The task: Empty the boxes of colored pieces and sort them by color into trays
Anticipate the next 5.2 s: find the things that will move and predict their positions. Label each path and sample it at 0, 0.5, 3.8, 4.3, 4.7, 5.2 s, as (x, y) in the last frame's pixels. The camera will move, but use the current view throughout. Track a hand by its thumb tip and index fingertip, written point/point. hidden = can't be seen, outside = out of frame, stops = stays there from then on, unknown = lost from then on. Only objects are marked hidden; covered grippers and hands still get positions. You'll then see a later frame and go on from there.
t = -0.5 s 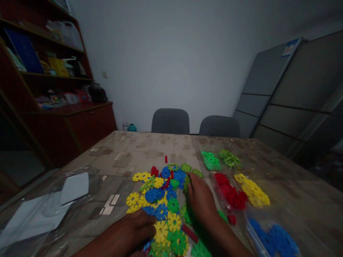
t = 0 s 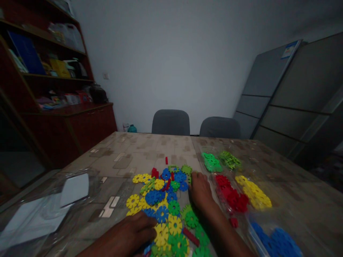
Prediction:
light green square piece: (190, 180) (183, 188) (234, 159) (233, 161) hidden hidden
light green square piece: (186, 169) (186, 169) (186, 169) (186, 169) (186, 169) (183, 176)
right hand: (194, 185)/(190, 177) (189, 191)/(180, 176) (231, 158)/(232, 154) (229, 154)/(230, 150) (194, 156)/(194, 152) (181, 184)/(181, 177)

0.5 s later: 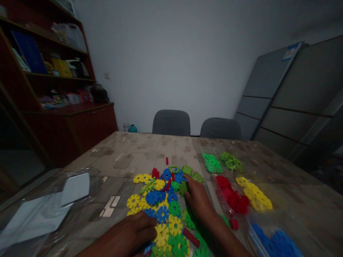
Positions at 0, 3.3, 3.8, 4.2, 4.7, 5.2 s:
light green square piece: (183, 188) (235, 160) (234, 162) hidden hidden hidden
light green square piece: (187, 170) (187, 170) (187, 170) (187, 170) (184, 177) (182, 208)
right hand: (189, 192)/(180, 176) (232, 159)/(233, 155) (230, 155)/(231, 151) (195, 157)/(195, 153) (182, 185)/(182, 178) (184, 255)/(176, 239)

